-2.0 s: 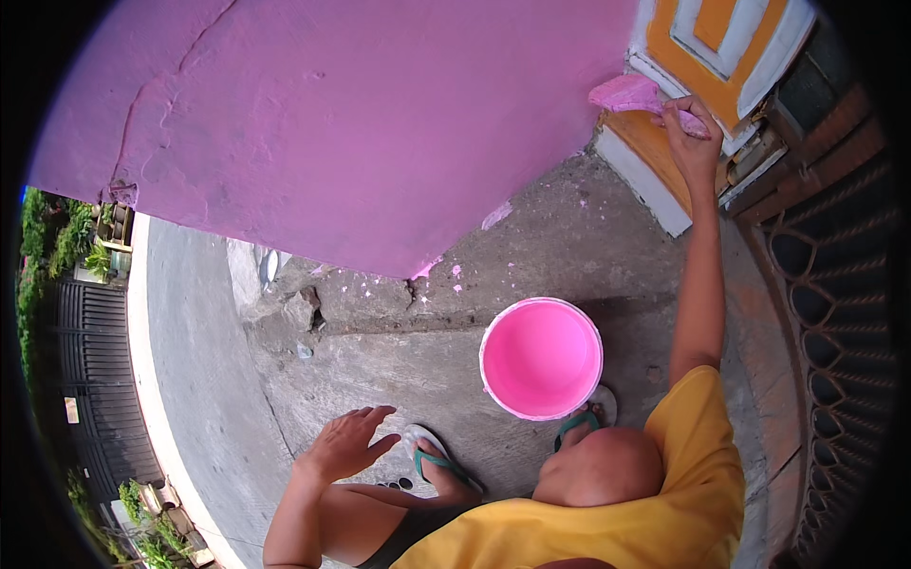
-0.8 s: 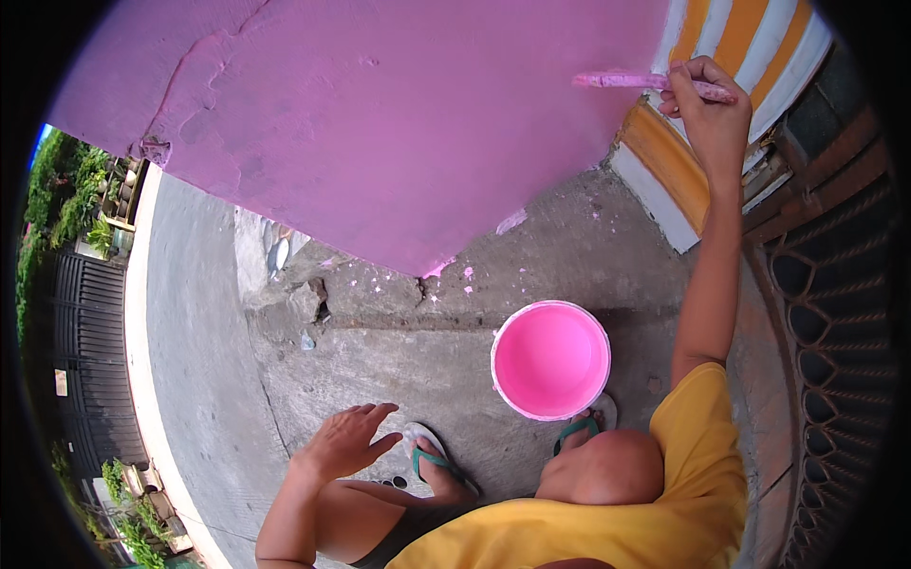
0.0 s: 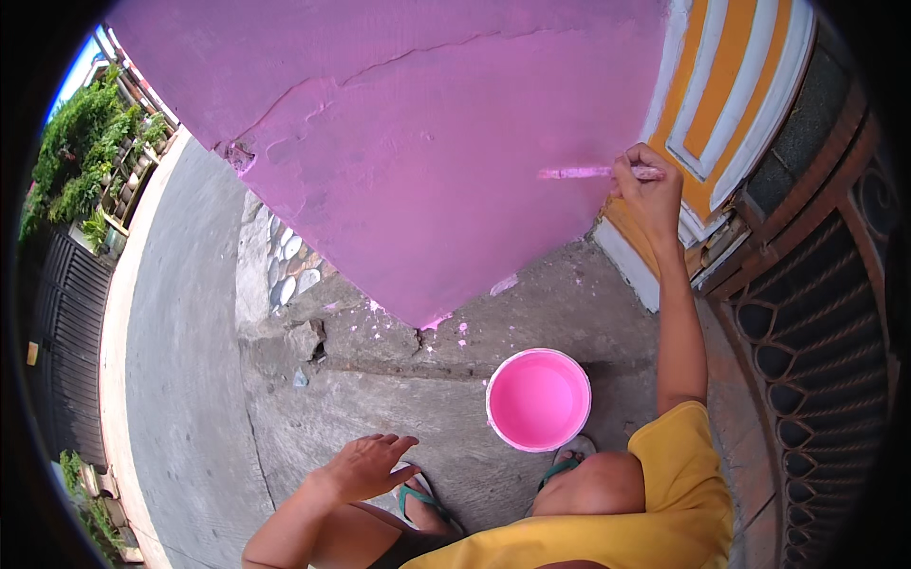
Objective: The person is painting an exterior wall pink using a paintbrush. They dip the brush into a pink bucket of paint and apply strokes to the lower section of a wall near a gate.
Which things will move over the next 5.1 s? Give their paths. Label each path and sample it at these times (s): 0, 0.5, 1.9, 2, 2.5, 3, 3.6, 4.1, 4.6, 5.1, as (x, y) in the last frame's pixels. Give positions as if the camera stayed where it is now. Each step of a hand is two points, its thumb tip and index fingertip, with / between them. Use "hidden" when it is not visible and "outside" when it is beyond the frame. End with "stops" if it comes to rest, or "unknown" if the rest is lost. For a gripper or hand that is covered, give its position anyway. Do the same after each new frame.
pink paintbrush: (598, 172) (588, 65) (537, 402) (540, 397) (542, 397) (541, 403) (547, 401) (546, 400) stops
left hand: (422, 471)/(414, 440) (428, 475)/(424, 447) (468, 466)/(463, 440) (468, 465)/(461, 439) (454, 441)/(450, 428) (498, 547)/(497, 525) (523, 528)/(525, 516) (501, 548)/(519, 533) (520, 546)/(517, 540) (519, 453)/(532, 443)
right hand: (615, 156)/(616, 165) (609, 40)/(608, 57) (552, 407)/(539, 399) (553, 407)/(542, 398) (558, 409)/(550, 399) (551, 408)/(546, 398) (556, 406)/(549, 396) (555, 406)/(550, 394) (555, 403)/(545, 392) (561, 398)/(552, 388)

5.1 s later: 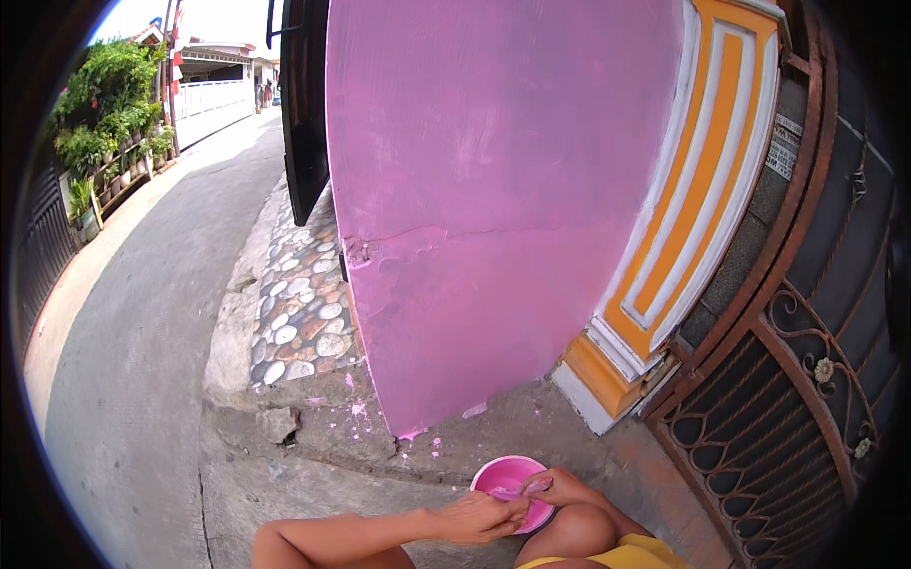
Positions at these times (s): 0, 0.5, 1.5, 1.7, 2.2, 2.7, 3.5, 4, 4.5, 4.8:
pink paintbrush: (518, 492) (531, 485) outside outside outside (559, 149) (541, 322) (512, 499) (521, 487) (555, 441)
left hand: (513, 521)/(521, 515) (460, 527)/(459, 517) (459, 495)/(453, 482) (471, 485)/(464, 470) (479, 498)/(468, 479) (482, 502)/(473, 481) (483, 505)/(475, 487) (445, 485)/(440, 476) (447, 496)/(441, 487) (450, 479)/(444, 469)
right hand: (530, 495)/(521, 488) (544, 485)/(539, 479) outside outside outside (592, 182)/(573, 166) (569, 361)/(551, 341) (527, 498)/(514, 496) (532, 487)/(521, 481) (577, 431)/(567, 428)

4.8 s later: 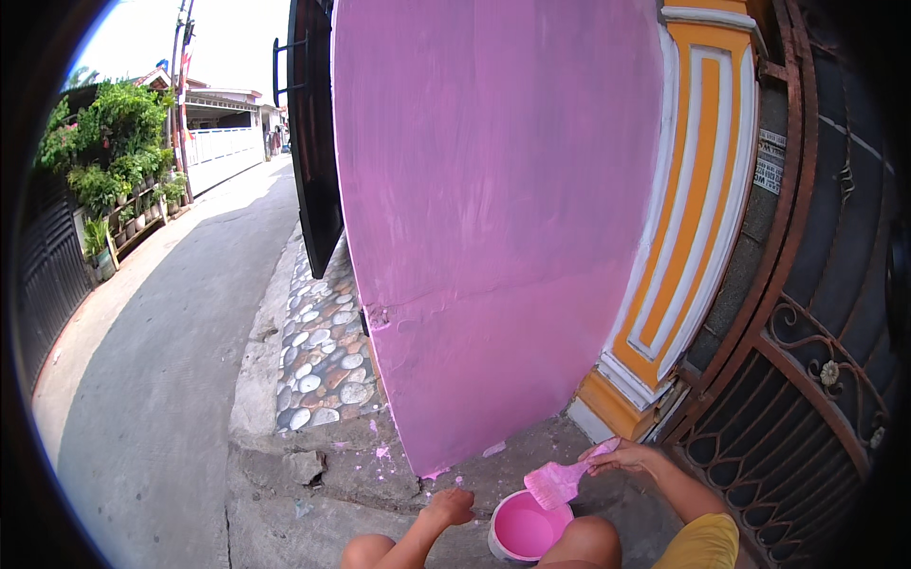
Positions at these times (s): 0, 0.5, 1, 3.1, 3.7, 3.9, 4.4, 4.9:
pink paintbrush: (571, 474) (603, 45) (496, 88) (488, 329) (502, 199) (505, 158) (516, 172) (534, 309)
left hand: (472, 514)/(466, 506) (481, 517)/(468, 507) (490, 518)/(478, 506) (486, 528)/(474, 512) stops
right hand: (591, 463)/(582, 461) (631, 50)/(619, 40) (532, 113)/(506, 97) (509, 289)/(490, 278) (524, 76)/(513, 64) (526, 199)/(511, 181) (541, 170)/(528, 158) (561, 309)/(546, 295)

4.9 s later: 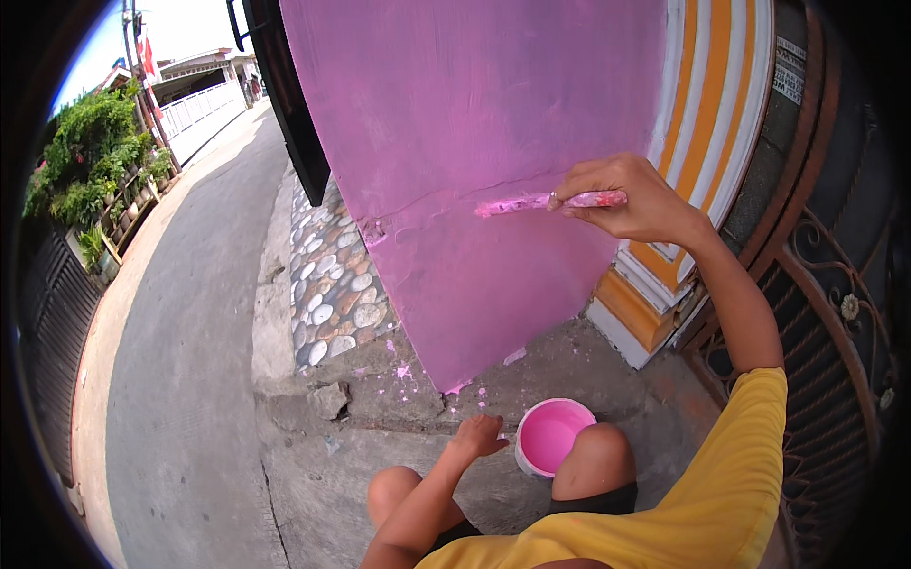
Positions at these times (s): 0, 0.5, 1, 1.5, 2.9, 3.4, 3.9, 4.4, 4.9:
pink paintbrush: (545, 202) (621, 28) (602, 228) (558, 441) (601, 147) outside (612, 125) outside outside
right hand: (576, 201)/(558, 185) (597, 43)/(589, 25) (627, 236)/(616, 225) (568, 442)/(559, 440) (624, 162)/(613, 148) outside (636, 132)/(625, 119) outside outside

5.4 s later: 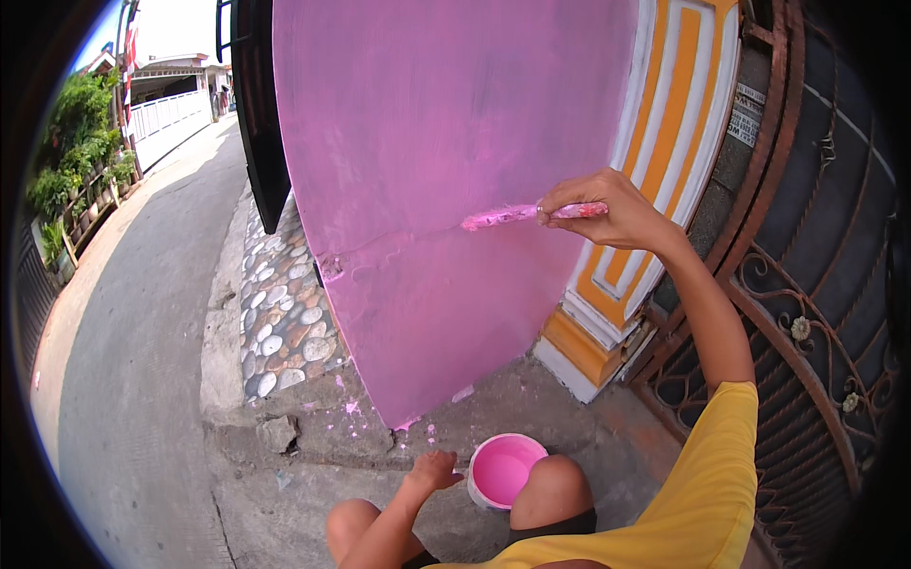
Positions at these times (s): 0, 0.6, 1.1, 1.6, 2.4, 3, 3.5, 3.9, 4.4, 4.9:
pink paintbrush: (532, 213) (544, 156) (566, 98) (602, 83) (596, 182) outside (593, 152) (649, 4) (613, 135) (617, 109)
right hand: (556, 209)/(543, 201) (566, 180)/(554, 166) (581, 141)/(572, 126) (616, 109)/(608, 95) (616, 191)/(611, 178) (615, 16)/(616, 4) (609, 148)/(603, 140) (649, 16)/(648, 7) (628, 141)/(622, 133) (631, 115)/(627, 106)

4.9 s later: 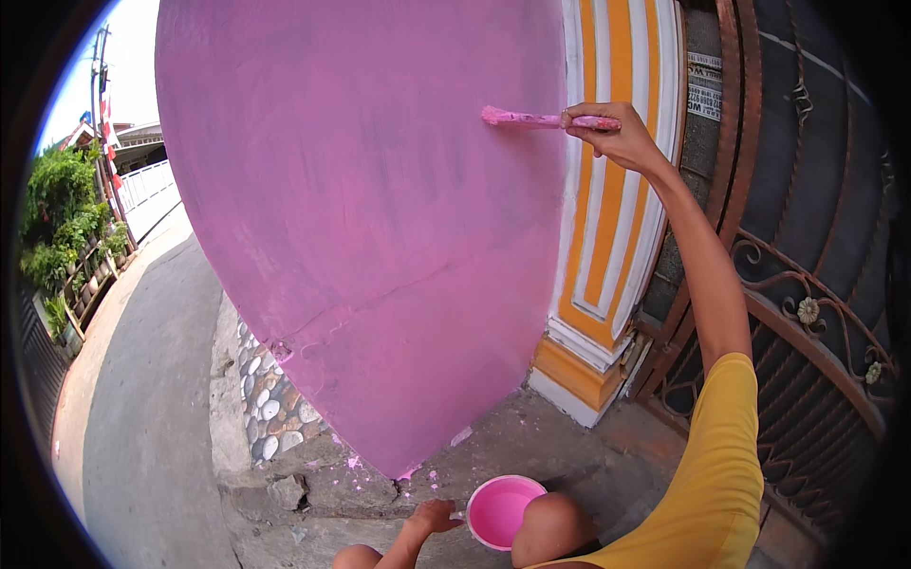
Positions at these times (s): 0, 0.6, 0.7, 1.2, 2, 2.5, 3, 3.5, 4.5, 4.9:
pink paintbrush: (548, 121) (547, 104) (557, 117) (548, 0) (552, 48) (555, 35) outside (578, 25) (566, 133) (597, 26)
left hand: (462, 524)/(452, 510) (462, 524)/(450, 510) (461, 524)/(450, 511) (472, 528)/(464, 519) (308, 474)/(304, 467) (316, 473)/(315, 470) (302, 461)/(311, 461) (358, 516)/(352, 516) (365, 526)/(355, 523) (370, 520)/(361, 518)
right hand: (564, 123)/(558, 114) (568, 106)/(562, 95) (576, 112)/(570, 106) (562, 17)/(561, 8) (577, 75)/(566, 60) (575, 61)/(567, 52) (586, 22)/(579, 16) (590, 33)/(585, 26) (591, 150)/(580, 137) (586, 36)/(582, 29)

